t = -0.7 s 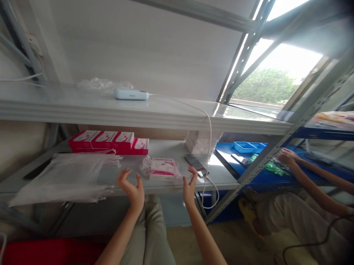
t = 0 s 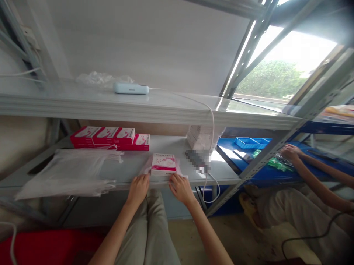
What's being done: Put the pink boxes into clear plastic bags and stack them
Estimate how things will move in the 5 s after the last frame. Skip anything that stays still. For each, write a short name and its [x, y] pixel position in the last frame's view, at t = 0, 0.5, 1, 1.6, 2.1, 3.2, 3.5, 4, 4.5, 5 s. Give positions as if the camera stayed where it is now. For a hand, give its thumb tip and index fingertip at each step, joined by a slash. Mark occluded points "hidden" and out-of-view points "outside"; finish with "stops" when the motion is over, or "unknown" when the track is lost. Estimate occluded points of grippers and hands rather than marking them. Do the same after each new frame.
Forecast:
small stack of pink and white boxes: [164, 165] [164, 165] [164, 165] [161, 163] [162, 160] [143, 135] [142, 137] stops
left hand: [148, 179]/[151, 175] [149, 162]/[150, 159] [148, 162]/[150, 160] [156, 171]/[157, 163] [160, 170]/[148, 155] [138, 141]/[139, 130] [133, 144]/[138, 134] [131, 143]/[137, 136] [131, 145]/[137, 136] [139, 140]/[140, 130]
right hand: [170, 183]/[170, 181] [180, 166]/[177, 159] [176, 160]/[174, 161] [168, 175]/[161, 155] [166, 164]/[166, 151] [146, 139]/[146, 133] [145, 143]/[145, 137] [147, 143]/[144, 137] [148, 145]/[149, 134] [149, 159]/[144, 151]

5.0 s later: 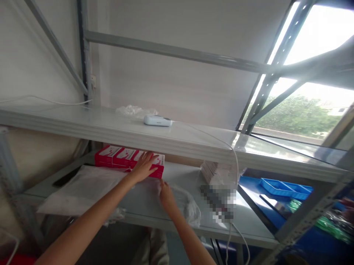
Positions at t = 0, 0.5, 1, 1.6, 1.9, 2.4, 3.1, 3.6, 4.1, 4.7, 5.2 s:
clear plastic drawstring bag: [180, 203] [174, 198] [165, 207] [161, 197] [156, 194] [164, 188] [163, 190] [165, 190] [163, 198] [167, 206] [163, 220]
left hand: [156, 166]/[158, 155] [167, 189]/[164, 176] [162, 189]/[157, 187] [146, 178]/[142, 177] [139, 172]/[137, 172] [146, 169]/[145, 170] [154, 196]/[151, 198] [158, 195]/[158, 205] [148, 204]/[149, 205] [153, 226]/[148, 214] [145, 242]/[142, 226]
right hand: [162, 189]/[158, 178] [180, 187]/[180, 171] [187, 187]/[184, 180] [189, 188]/[188, 186] [194, 191]/[194, 193] [205, 178]/[204, 178] [173, 197]/[170, 195] [169, 200]/[164, 199] [191, 209]/[186, 203] [200, 224]/[198, 219] [205, 229]/[201, 224]

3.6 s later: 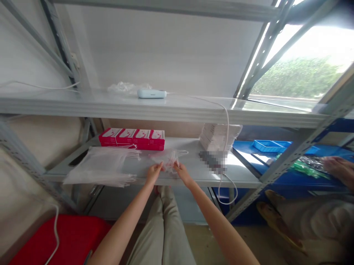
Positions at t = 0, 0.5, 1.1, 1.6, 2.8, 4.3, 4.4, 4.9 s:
clear plastic drawstring bag: [167, 159] [166, 165] [170, 171] [168, 181] [168, 187] [99, 168] [96, 166] [102, 165]
left hand: [162, 163]/[163, 171] [154, 170]/[155, 171] [160, 184]/[155, 177] [155, 195]/[152, 186] [163, 207]/[161, 204] [105, 171]/[92, 182] [106, 170]/[91, 184] [113, 182]/[86, 191]
right hand: [171, 165]/[167, 165] [190, 170]/[187, 166] [198, 178]/[197, 176] [202, 181]/[199, 179] [169, 173]/[169, 170] [104, 150]/[108, 144] [114, 142]/[117, 138] [160, 146]/[165, 140]

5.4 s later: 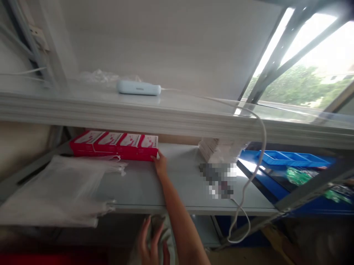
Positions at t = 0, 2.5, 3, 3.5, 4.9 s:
stack of white and blue boxes: hidden hidden hidden [199, 158] [169, 185]
clear plastic bag: hidden hidden hidden [200, 156] [165, 190]
left hand: [167, 237]/[163, 226] [145, 140]/[145, 138] [141, 145]/[143, 142] [177, 152]/[175, 143] [142, 198]/[148, 193]

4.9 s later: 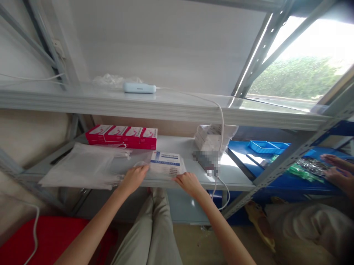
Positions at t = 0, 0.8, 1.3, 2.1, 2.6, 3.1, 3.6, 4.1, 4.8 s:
left hand: [144, 171]/[149, 169] [154, 154]/[156, 153] [152, 153]/[157, 155] [148, 178]/[153, 176] [148, 171]/[149, 163] [154, 166]/[153, 150] [154, 166]/[153, 150] [155, 169]/[155, 150] [155, 170]/[163, 151]
right hand: [174, 176]/[177, 180] [182, 167]/[175, 159] [181, 155]/[175, 155] [180, 173]/[180, 158] [174, 172]/[169, 149] [175, 171]/[172, 150] [174, 171]/[172, 150] [174, 172]/[171, 151] [173, 173]/[166, 150]

